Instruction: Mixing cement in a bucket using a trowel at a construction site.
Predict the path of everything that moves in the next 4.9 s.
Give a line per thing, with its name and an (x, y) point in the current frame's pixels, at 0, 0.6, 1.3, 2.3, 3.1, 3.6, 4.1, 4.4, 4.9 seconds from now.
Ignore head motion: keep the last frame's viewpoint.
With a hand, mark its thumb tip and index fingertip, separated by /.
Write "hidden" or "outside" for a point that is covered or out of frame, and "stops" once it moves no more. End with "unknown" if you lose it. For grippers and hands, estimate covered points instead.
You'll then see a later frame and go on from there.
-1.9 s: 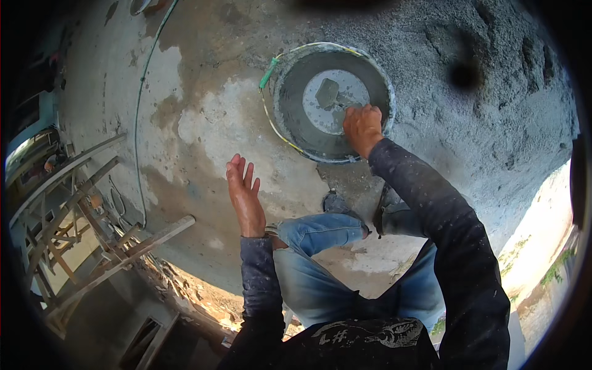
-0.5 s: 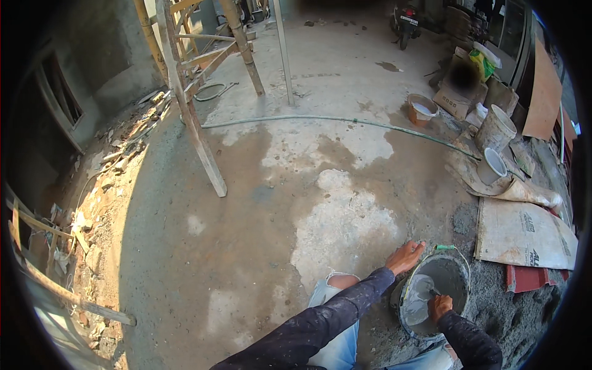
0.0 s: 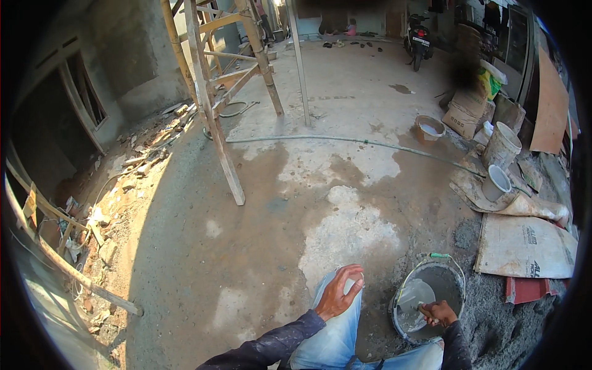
steel trowel with wooden handle: (421, 308) (419, 313) (431, 297) (439, 301) (440, 295) (423, 314) (434, 305) (422, 322) (446, 295)
left hand: (362, 280)/(361, 267) (342, 330)/(340, 309) (337, 329)/(336, 309) unknown
right hand: (424, 303)/(424, 311) (426, 319)/(428, 316) (437, 306)/(437, 300) (448, 309)/(449, 301) (445, 304)/(449, 298) (431, 320)/(430, 313) (440, 306)/(442, 306) (425, 313)/(427, 315) (452, 301)/(456, 297)

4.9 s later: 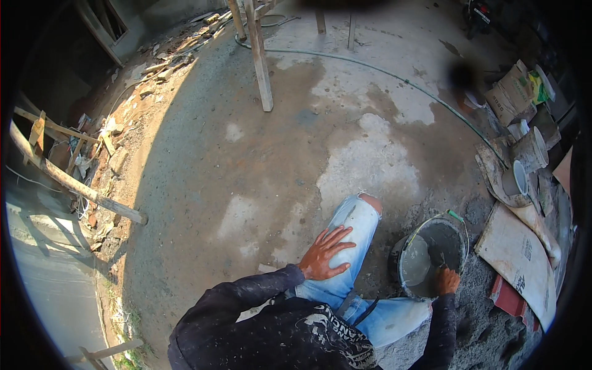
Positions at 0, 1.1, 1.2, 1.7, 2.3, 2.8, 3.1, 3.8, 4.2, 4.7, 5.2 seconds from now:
steel trowel with wooden handle: (441, 262) (430, 259) (422, 270) (440, 256) (421, 266) (429, 270) (422, 255) (411, 262) (430, 240) (415, 267) (428, 260)
right hand: (445, 270)/(449, 267) (429, 268)/(429, 267) (426, 270)/(430, 268) (441, 264)/(445, 263) (422, 265)/(424, 263) (432, 272)/(433, 266) (426, 254)/(427, 255) (416, 276)/(420, 271) (438, 253)/(435, 246) (416, 278)/(417, 276) (426, 272)/(427, 271)

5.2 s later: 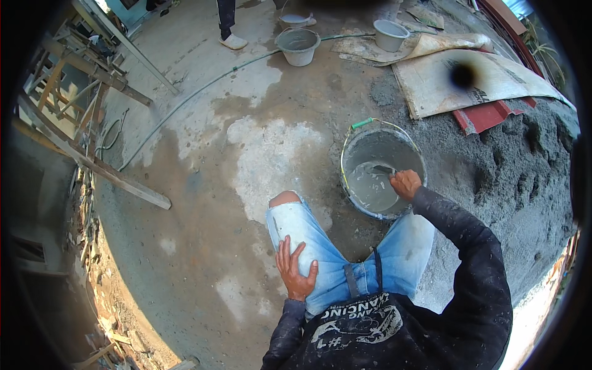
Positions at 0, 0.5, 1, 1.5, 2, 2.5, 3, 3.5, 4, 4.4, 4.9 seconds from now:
steel trowel with wooden handle: (387, 172) (379, 169) (377, 180) (416, 170) (401, 191) (503, 241) (518, 215) (505, 198) (401, 188) (423, 186) (525, 228)
left hand: (316, 258)/(303, 242) (316, 260)/(303, 245) (317, 256)/(304, 240) (315, 255)/(301, 237) (312, 248)/(293, 229) (314, 239)/(299, 220) (319, 251)/(299, 230) (323, 245)/(309, 224) (317, 249)/(299, 229) (312, 245)/(297, 226) (315, 250)/(297, 230)
right hand: (396, 181)/(396, 180) (387, 175)/(386, 172) (377, 183)/(386, 186) (429, 195)/(432, 177) (406, 213)/(411, 196) (494, 253)/(486, 256) (516, 220)/(510, 224) (506, 215)/(498, 218) (421, 200)/(417, 211) (427, 212)/(434, 207) (527, 234)/(519, 237)

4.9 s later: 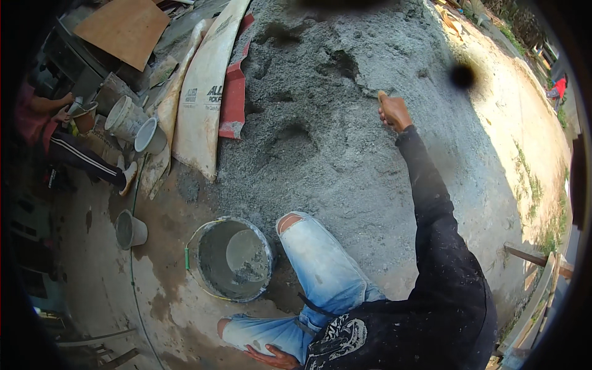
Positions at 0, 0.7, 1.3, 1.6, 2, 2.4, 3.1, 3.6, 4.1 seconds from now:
steel trowel with wooden handle: (372, 92) (303, 133) (242, 251) (324, 154) (346, 92) (351, 90) (242, 251) (377, 134) (398, 78)
left hand: (266, 343)/(248, 344) (267, 335)/(246, 336) outside/(374, 366) (369, 363)/(386, 364) (378, 347)/(398, 331) (341, 346)/(377, 354) outside (247, 348)/(252, 336) (207, 303)/(211, 301)
right hand: (380, 91)/(380, 103) (328, 137)/(322, 144) (260, 254)/(260, 244) (348, 170)/(350, 167) (346, 87)/(347, 96) (361, 90)/(360, 93) (256, 248)/(261, 243) (396, 160)/(400, 153) (402, 74)/(403, 87)

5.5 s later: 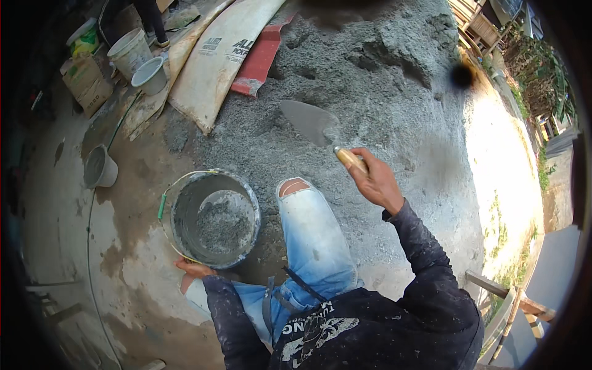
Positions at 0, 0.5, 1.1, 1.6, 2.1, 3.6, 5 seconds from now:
steel trowel with wooden handle: (326, 136) (400, 62) (383, 66) (250, 189) (379, 109) (257, 193) (279, 127)
left hand: (174, 261)/(183, 247) (172, 257)/(184, 243) (174, 251)/(187, 231) (179, 255)/(188, 239) (177, 259)/(179, 248) (180, 251)/(184, 243) (178, 258)/(181, 251)
right hand: (350, 163)/(354, 152) (404, 59)/(403, 67) (400, 78)/(393, 81) (265, 197)/(271, 199) (389, 131)/(392, 132) (270, 206)/(266, 189) (305, 123)/(299, 134)

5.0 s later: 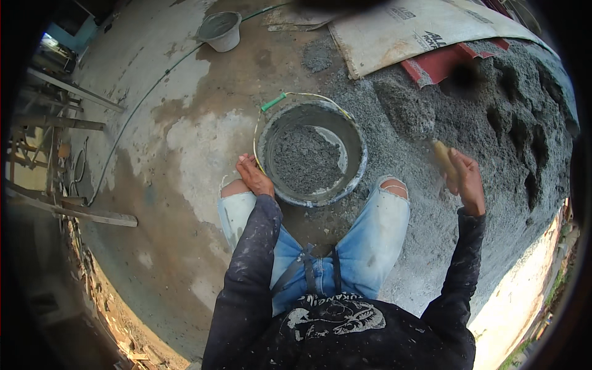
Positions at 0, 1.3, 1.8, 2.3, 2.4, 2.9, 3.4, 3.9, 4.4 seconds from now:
steel trowel with wooden handle: (421, 128) (326, 134) (326, 124) (345, 123) (334, 136) (316, 131) (350, 154) (357, 167) (357, 167)
left hand: (240, 159)/(246, 155) (254, 153)/(258, 150) (252, 153)/(258, 148) (259, 151)/(265, 148) (251, 154)/(258, 150) (252, 153)/(261, 148) (247, 160)/(256, 154) (254, 155)/(261, 151) (255, 153)/(263, 150)
right hand: (453, 148)/(439, 150) (305, 127)/(308, 134) (306, 115)/(309, 119) (327, 108)/(326, 116) (316, 123)/(316, 130) (294, 118)/(300, 123) (346, 136)/(349, 142) (394, 215)/(393, 217) (386, 212)/(398, 207)

